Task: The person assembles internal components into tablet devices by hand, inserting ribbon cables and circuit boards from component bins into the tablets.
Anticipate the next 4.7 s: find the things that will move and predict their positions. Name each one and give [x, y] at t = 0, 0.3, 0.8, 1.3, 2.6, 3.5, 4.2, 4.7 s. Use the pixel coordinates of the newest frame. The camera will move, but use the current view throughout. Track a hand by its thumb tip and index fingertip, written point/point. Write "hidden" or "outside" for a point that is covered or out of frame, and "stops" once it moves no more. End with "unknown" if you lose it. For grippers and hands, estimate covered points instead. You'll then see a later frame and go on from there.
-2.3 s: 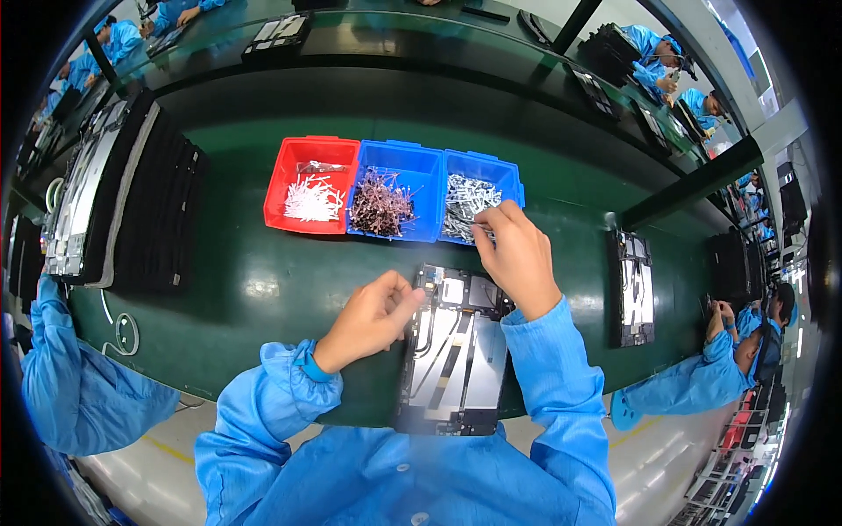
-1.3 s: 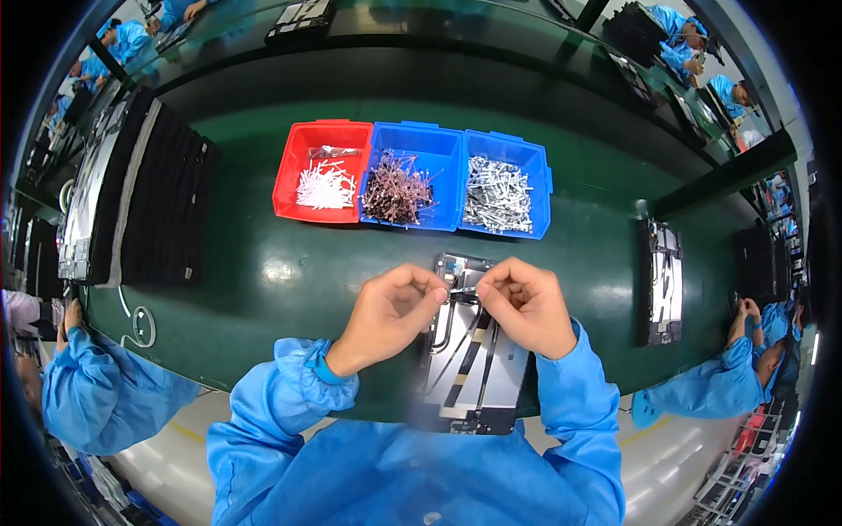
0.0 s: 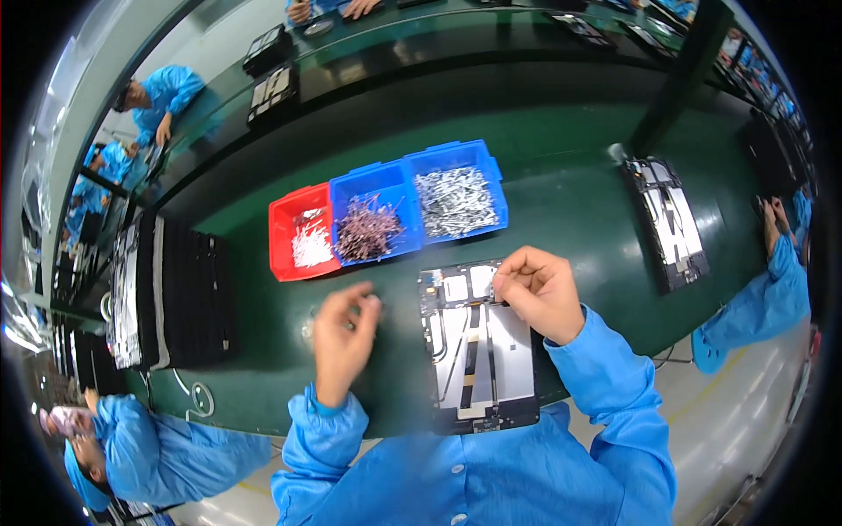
open black tablet chassis: [479, 347] [479, 346] [468, 357] [402, 324] [403, 324] [414, 328] [412, 328] [422, 330]
small white plastic strip: [491, 285] [512, 324] [515, 316] [448, 375] [435, 398] [446, 392] [446, 392] [458, 396]
left hand: [373, 303]/[364, 287] [422, 370]/[409, 339] [456, 371]/[462, 343] [432, 360]/[427, 365] [434, 366]/[425, 350] [437, 360]/[410, 326] [444, 363]/[418, 322] [438, 359]/[408, 326]
right hand: [496, 288]/[497, 277] [514, 327]/[515, 325] [520, 318]/[521, 314] [457, 369]/[457, 368] [441, 403]/[448, 399] [445, 377]/[444, 361] [458, 423]/[458, 364] [456, 385]/[447, 352]

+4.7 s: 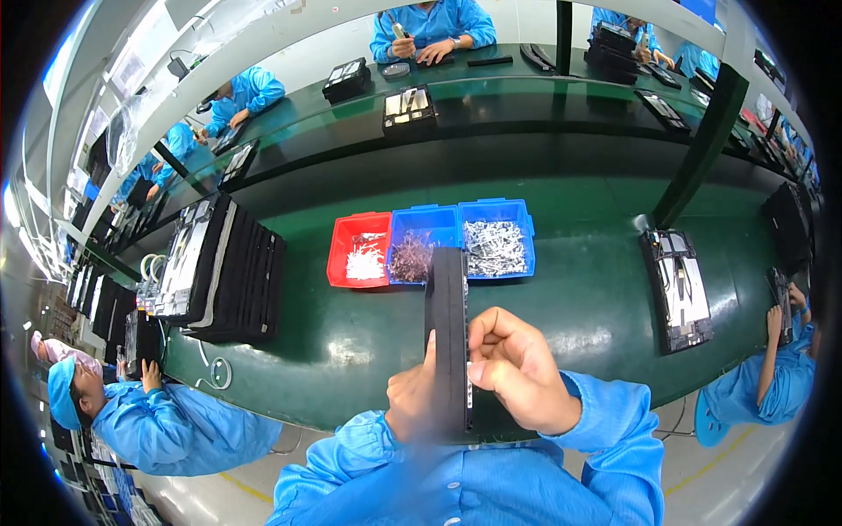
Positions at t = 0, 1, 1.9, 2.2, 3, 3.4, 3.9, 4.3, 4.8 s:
open black tablet chassis: [449, 338] [442, 335] [449, 335] [445, 339] [475, 385] [465, 391] [516, 381] [653, 329] [692, 285]
left hand: [456, 370]/[439, 332] [456, 374]/[439, 330] [458, 373]/[438, 329] [459, 376]/[438, 331] [458, 371]/[460, 334] [459, 351]/[466, 342] [471, 364]/[477, 343] [505, 379]/[519, 355] [500, 367]/[512, 360]
right hand: [469, 374]/[467, 347] [463, 410]/[462, 337] [465, 396]/[463, 337] [465, 415]/[465, 343] [522, 408]/[510, 397] [480, 427]/[464, 423] [555, 394]/[553, 374] [686, 326]/[688, 306] [719, 277]/[713, 268]

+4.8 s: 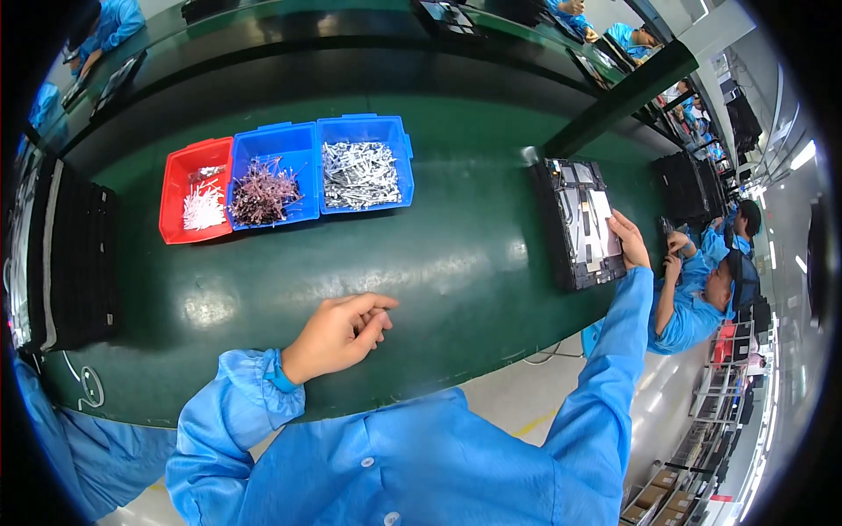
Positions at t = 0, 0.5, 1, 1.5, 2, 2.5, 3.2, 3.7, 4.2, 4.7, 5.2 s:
thin pink strip: hidden hidden hidden [236, 216] [235, 215] [229, 215] [229, 225] [332, 284] [335, 283] stops
left hand: [381, 317]/[393, 306] [383, 318]/[393, 307] [383, 313]/[389, 304] [244, 229]/[237, 219] [237, 224]/[232, 217] [228, 221]/[224, 226] [225, 233]/[222, 231] [323, 290]/[323, 285] [327, 287]/[329, 279] stops
right hand: [610, 217]/[603, 208] [605, 214]/[598, 206] [559, 206]/[570, 184] [459, 162]/[450, 166] [466, 169]/[455, 172] [464, 171]/[453, 172] [458, 172]/[453, 169] [343, 293]/[342, 279] [345, 288]/[348, 280] stops

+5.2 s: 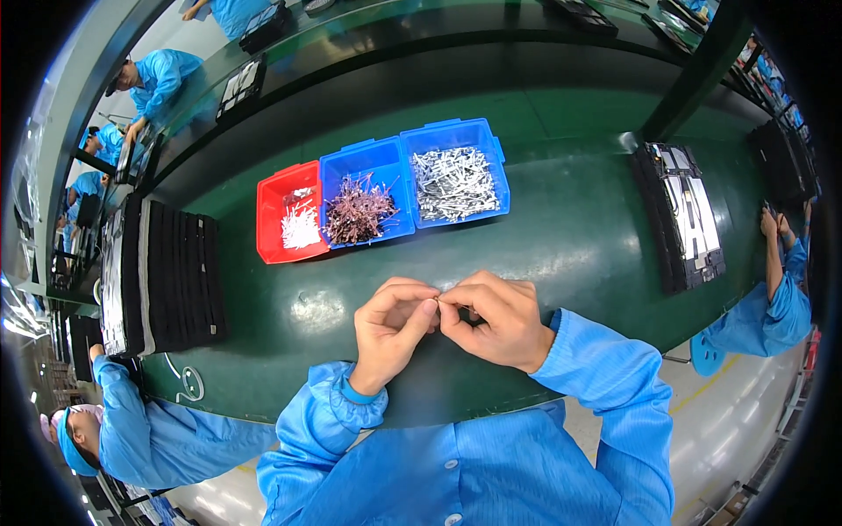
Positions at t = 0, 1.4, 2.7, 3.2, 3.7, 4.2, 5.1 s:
left hand: [431, 304]/[433, 292] [422, 302]/[419, 295] [429, 288]/[429, 285] stops
right hand: [444, 302]/[451, 300] [452, 304]/[455, 298] [550, 148]/[550, 142] stops

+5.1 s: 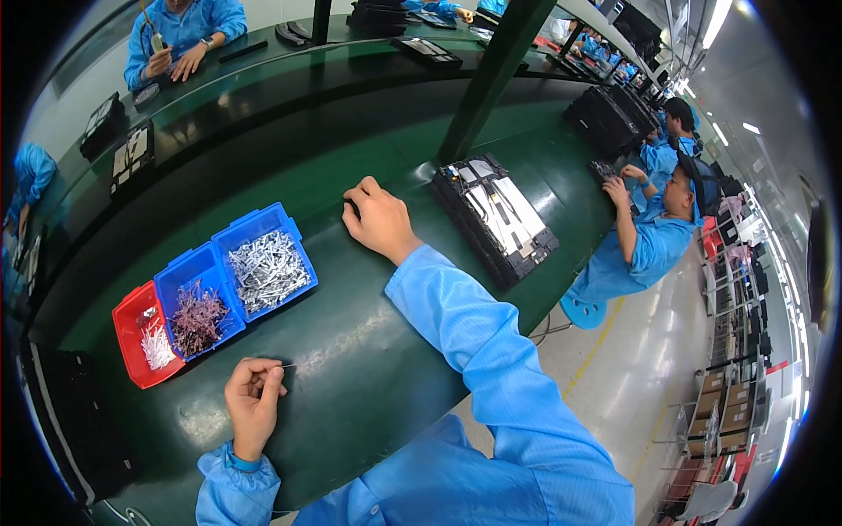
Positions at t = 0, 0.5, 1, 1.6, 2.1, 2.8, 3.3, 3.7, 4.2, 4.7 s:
thin pink strip: [287, 366] [287, 365] [287, 366] [288, 366] [287, 365] [288, 366] [300, 364] [305, 362] [299, 361] [292, 359]

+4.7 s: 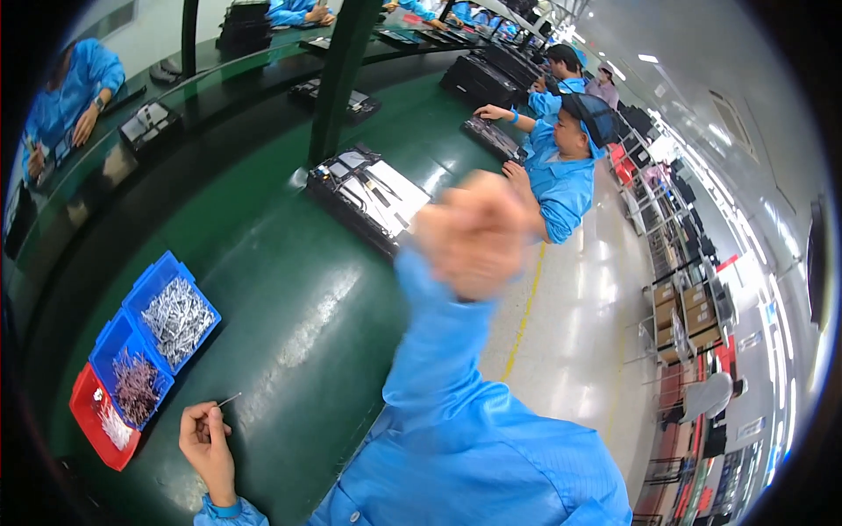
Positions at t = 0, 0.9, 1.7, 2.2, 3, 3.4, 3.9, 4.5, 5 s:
open black tablet chassis: [335, 99] [335, 99] [335, 99] [335, 99] [335, 99] [335, 99] [276, 121] [275, 171] [326, 308]
right hand: [487, 191]/[452, 218] [235, 235]/[244, 234] [237, 235]/[246, 234] [233, 229]/[242, 229] [256, 159]/[301, 147] [260, 154]/[300, 149] [258, 138]/[259, 156] [244, 204]/[248, 220] [329, 376]/[318, 382]

